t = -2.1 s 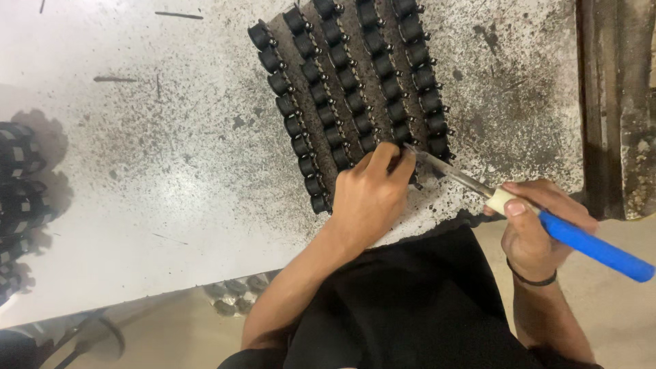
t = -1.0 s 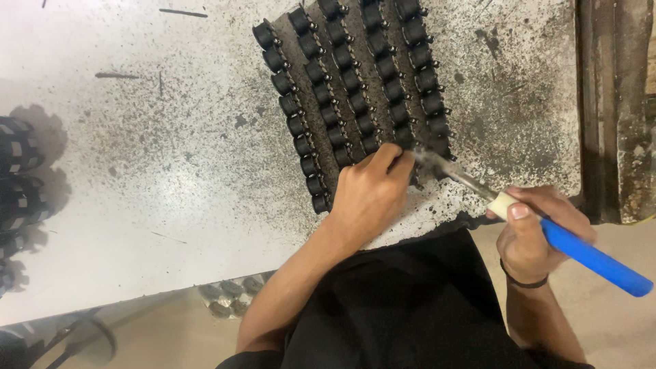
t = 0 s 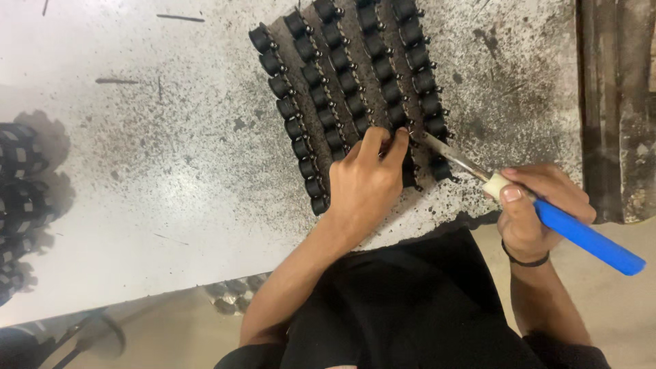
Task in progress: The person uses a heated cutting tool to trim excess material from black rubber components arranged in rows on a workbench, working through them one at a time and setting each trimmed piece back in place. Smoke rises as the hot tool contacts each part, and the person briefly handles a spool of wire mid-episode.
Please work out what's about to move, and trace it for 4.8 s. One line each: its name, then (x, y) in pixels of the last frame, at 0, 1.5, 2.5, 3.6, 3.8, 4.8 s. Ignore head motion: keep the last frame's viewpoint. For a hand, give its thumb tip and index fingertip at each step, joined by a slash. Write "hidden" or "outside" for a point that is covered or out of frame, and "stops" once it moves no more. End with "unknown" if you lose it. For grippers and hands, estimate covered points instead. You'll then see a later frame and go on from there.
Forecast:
blue-handled soldering iron: (538, 209) (536, 204) (545, 163) (542, 169) (537, 174) (530, 147)
left hand: (388, 157)/(402, 128) (394, 152)/(404, 132) (391, 132)/(399, 115) (391, 124)/(400, 110) (390, 124)/(398, 107) (383, 105)/(390, 88)
right hand: (511, 187)/(512, 172) (504, 183)/(508, 165) (513, 145)/(506, 140) (511, 150)/(507, 142) (507, 154)/(505, 143) (501, 125)/(498, 113)

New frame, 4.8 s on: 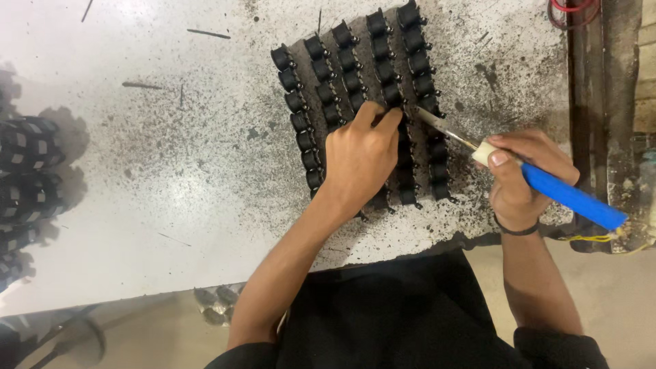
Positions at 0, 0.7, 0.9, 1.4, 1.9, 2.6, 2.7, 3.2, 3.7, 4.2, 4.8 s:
blue-handled soldering iron: (525, 174) (535, 156) (534, 157) (531, 162) (535, 163) outside outside outside outside hidden hidden
cream-handled soldering iron with green cord: hidden hidden hidden hidden hidden outside outside outside (516, 232) (474, 176) (490, 52)
thin solder wire: hidden hidden hidden hidden hidden hidden hidden hidden (501, 260) (460, 193) (283, 208)
left hand: (389, 126)/(396, 111) (391, 127)/(396, 117) (393, 125)/(398, 113) (393, 130)/(399, 116) (387, 126)/(396, 112) (388, 207)/(394, 200) (394, 222)/(404, 216) (418, 239)/(426, 234) (484, 255)/(494, 249) (450, 194)/(465, 190) (347, 6)/outside
right hand: (498, 152)/(495, 141) (512, 138)/(510, 136) (510, 138)/(503, 139) (512, 141)/(509, 140) (510, 144)/(514, 136) outside outside outside (507, 244)/(533, 231) (524, 186)/(495, 148) (478, 34)/(474, 14)

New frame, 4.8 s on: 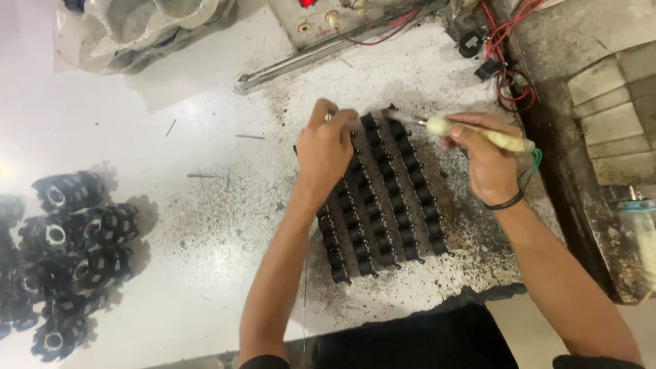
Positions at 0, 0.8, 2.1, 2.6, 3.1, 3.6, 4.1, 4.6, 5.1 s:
cream-handled soldering iron with green cord: (466, 131) (460, 135) (473, 131) (467, 152) (475, 151) (471, 151) (497, 150) (480, 165) (482, 161)
thin solder wire: (305, 269) (312, 286) (311, 294) (314, 298) hidden hidden hidden hidden hidden
left hand: (349, 111)/(357, 105) (371, 122)/(374, 121) (370, 118)/(369, 117) (372, 141)/(376, 135) (376, 143)/(380, 137) (375, 140)/(378, 135) (371, 141)/(371, 133) (382, 155)/(385, 149) (382, 159)/(387, 153)
right hand: (452, 120)/(446, 107) (449, 122)/(441, 114) (463, 124)/(457, 115) (461, 144)/(455, 138) (467, 143)/(460, 139) (466, 141)/(459, 139) (487, 144)/(480, 140) (472, 156)/(465, 151) (475, 153)/(466, 152)

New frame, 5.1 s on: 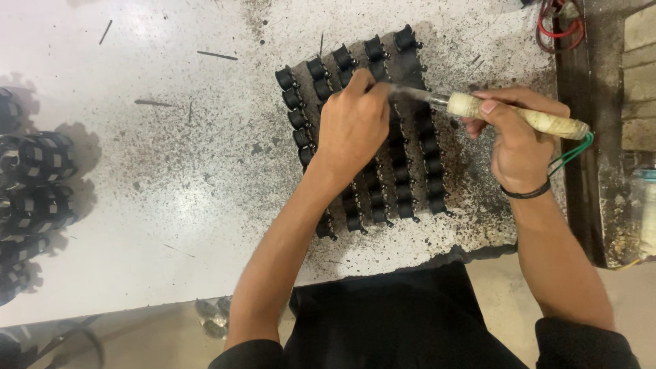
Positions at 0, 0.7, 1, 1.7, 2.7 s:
cream-handled soldering iron with green cord: (492, 111) (489, 115) (489, 114) (497, 143) (507, 135)
left hand: (379, 99)/(385, 92) (378, 100)/(384, 91) (377, 95)/(379, 89) (379, 120)/(389, 102) (384, 119)/(391, 107)
right hand: (489, 101)/(477, 99) (489, 106)/(483, 101) (486, 107)/(482, 101) (493, 136)/(487, 130) (503, 129)/(494, 126)

